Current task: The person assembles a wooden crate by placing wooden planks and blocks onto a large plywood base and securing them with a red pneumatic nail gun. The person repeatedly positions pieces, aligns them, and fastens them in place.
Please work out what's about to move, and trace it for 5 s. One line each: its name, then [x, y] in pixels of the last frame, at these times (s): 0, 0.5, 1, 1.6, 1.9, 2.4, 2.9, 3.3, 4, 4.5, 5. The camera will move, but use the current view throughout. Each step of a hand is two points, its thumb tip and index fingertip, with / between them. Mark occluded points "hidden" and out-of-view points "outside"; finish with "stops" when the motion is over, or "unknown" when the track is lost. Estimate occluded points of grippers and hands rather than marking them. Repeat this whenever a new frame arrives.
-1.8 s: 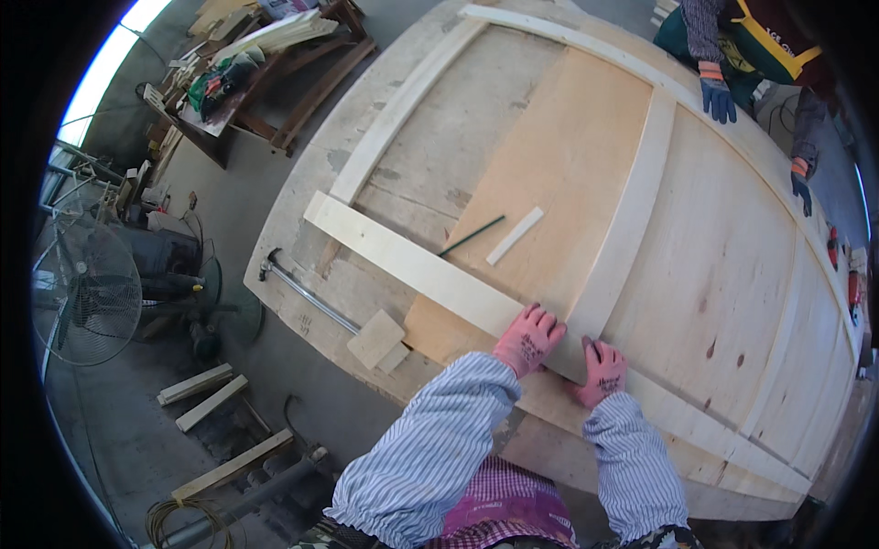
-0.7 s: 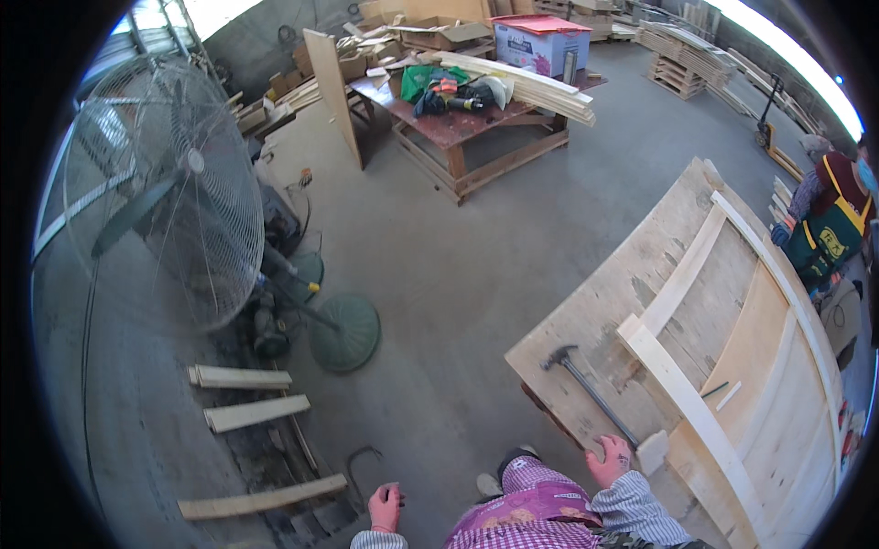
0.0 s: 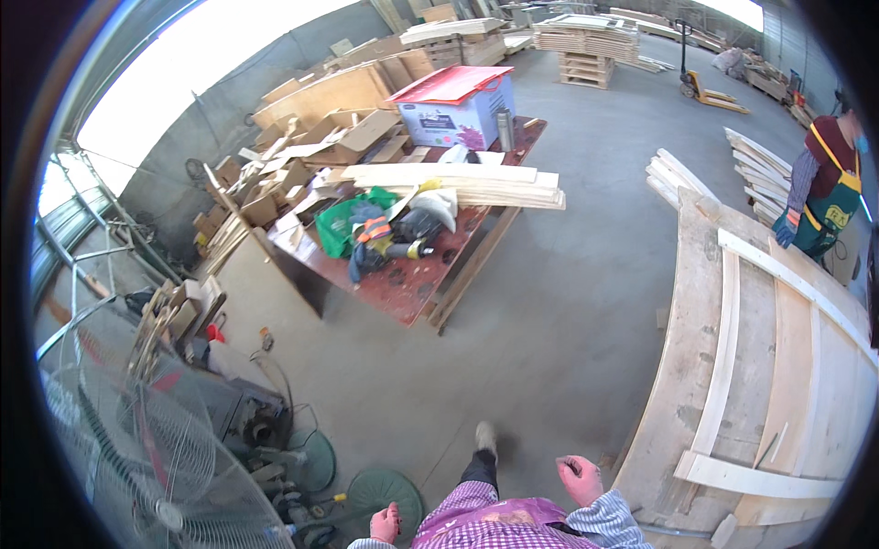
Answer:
left hand: [398, 503]/[398, 509] [493, 245]/[490, 235] [570, 164]/[567, 159] [611, 88]/[608, 87] [619, 81]/[616, 83] [631, 71]/[629, 73] [654, 51]/[652, 51] [646, 40]/[645, 39] [651, 34]/[651, 33] [661, 32]/[662, 32] [672, 37]/[672, 38]
right hand: [563, 466]/[561, 462] [631, 368]/[631, 370] [666, 188]/[665, 191] [698, 184]/[699, 191] [675, 133]/[676, 139] [682, 105]/[683, 109] [691, 89]/[692, 92] [682, 61]/[684, 62] [668, 51]/[668, 53] [686, 55]/[688, 58] [694, 53]/[695, 55]

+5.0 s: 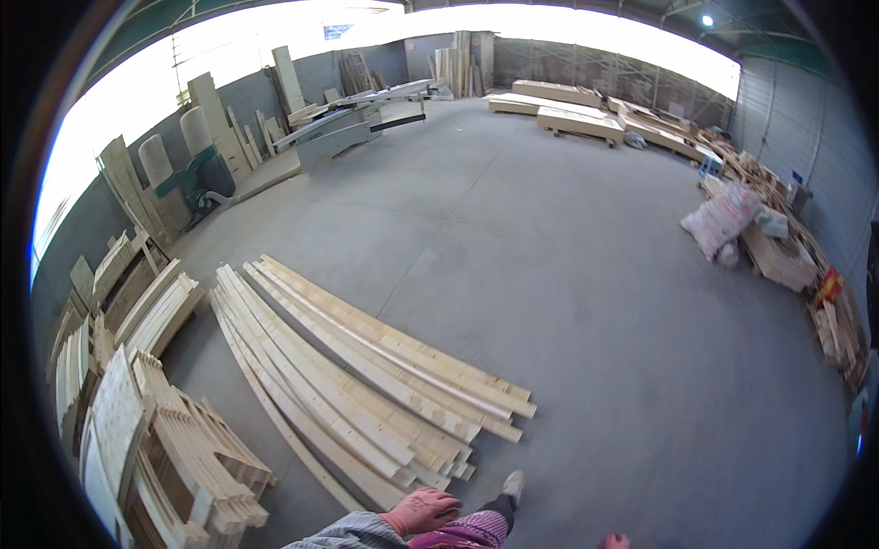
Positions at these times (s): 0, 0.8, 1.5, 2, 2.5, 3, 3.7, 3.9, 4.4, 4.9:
left hand: [457, 516]/[460, 506] [557, 221]/[561, 219] [524, 140]/[524, 140] [495, 126]/[494, 127] [486, 104]/[486, 104] [472, 97]/[471, 97] [457, 87]/[456, 88] [450, 87]/[449, 87] [431, 86]/[429, 86] [422, 90]/[421, 90]
right hand: [614, 512]/[615, 512] [651, 270]/[654, 276] [592, 199]/[595, 203] [526, 128]/[526, 131] [531, 135]/[532, 137] [492, 101]/[493, 104] [488, 106]/[489, 107] [470, 95]/[471, 96] [468, 98]/[470, 98] [433, 91]/[434, 92]

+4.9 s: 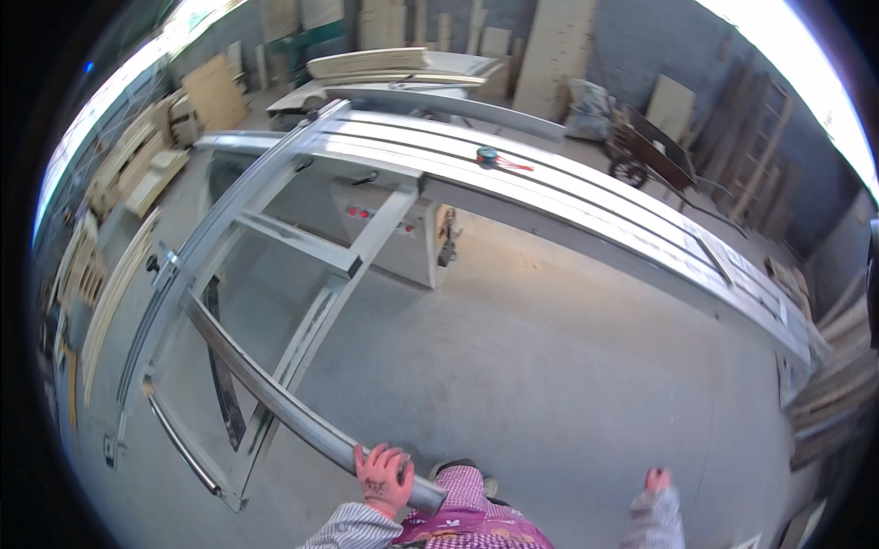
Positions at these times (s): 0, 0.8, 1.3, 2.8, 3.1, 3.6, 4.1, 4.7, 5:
teal tape measure with red strap: [488, 156] [486, 159] [419, 221] [179, 520] [138, 506] hidden hidden hidden hidden
left hand: [411, 468]/[404, 460] [506, 515]/[485, 532] [570, 513]/[563, 525] unknown
right hand: [646, 473]/[647, 475] [480, 168]/[481, 145] [411, 202]/[398, 213] [186, 520]/[188, 518] [181, 512]/[184, 510] [108, 492]/[107, 486] [108, 466]/[109, 464] unknown

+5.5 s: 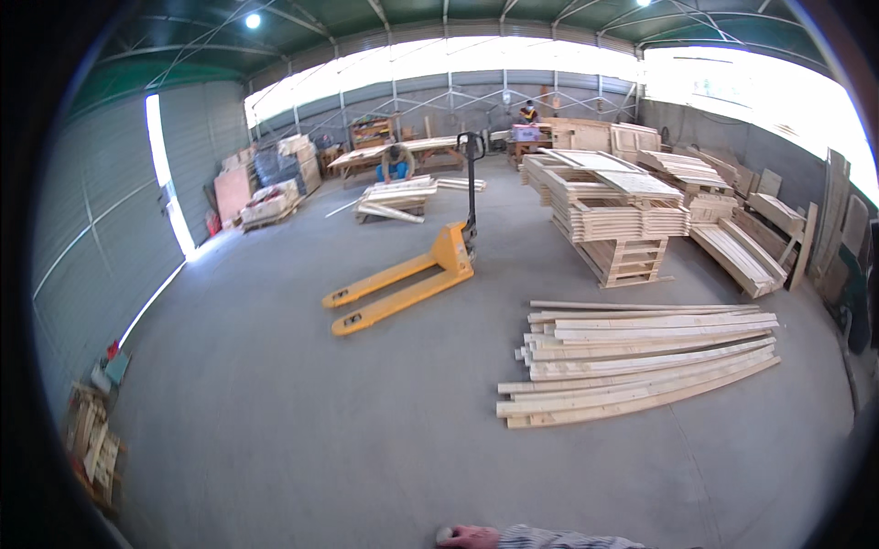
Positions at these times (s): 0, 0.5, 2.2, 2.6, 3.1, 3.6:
teal tape measure with red strap: [448, 535] [520, 335] [521, 144] [511, 140] [501, 136] [508, 148]
left hand: outside [391, 309]/[401, 316] [482, 222]/[482, 227] [482, 200]/[483, 204] [468, 190]/[469, 193] [476, 157]/[475, 159]
right hand: outside/[437, 546] [525, 326]/[524, 329] [521, 142]/[523, 145] [511, 138]/[512, 140] [501, 134]/[502, 136] [509, 146]/[509, 148]

